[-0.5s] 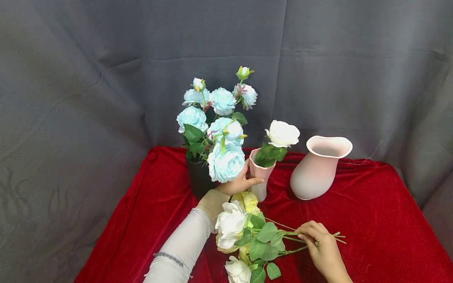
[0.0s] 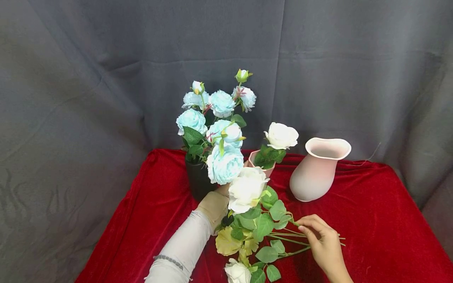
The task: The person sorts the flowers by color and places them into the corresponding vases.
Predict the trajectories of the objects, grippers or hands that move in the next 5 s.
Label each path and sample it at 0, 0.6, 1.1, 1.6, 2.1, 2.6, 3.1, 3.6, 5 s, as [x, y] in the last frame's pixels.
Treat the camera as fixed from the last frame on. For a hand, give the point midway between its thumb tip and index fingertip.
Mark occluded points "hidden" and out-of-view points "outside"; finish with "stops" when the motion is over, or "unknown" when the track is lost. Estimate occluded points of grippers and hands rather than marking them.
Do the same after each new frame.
large ruffled white rose: [247, 190] [282, 146] [310, 106] [327, 74] [347, 30] [393, 10] [333, 48] [283, 79] [249, 113]
right hand: [295, 221] [293, 206] [289, 190] [287, 168] [288, 143] [292, 130] [275, 142] [264, 154] [300, 213]

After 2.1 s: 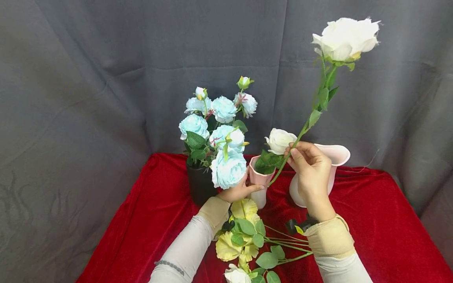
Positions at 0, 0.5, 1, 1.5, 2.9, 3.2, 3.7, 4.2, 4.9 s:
large ruffled white rose: [346, 41] [391, 23] [333, 57] [283, 86] [250, 118] stops
cream-white open rose: [237, 276] [237, 276] [237, 276] [237, 276] [237, 276] [237, 276] [240, 279] [242, 279] [246, 268]
right hand: [289, 148] [293, 136] [276, 147] [265, 159] [300, 217] [290, 241] [290, 252] [291, 253] [293, 247]

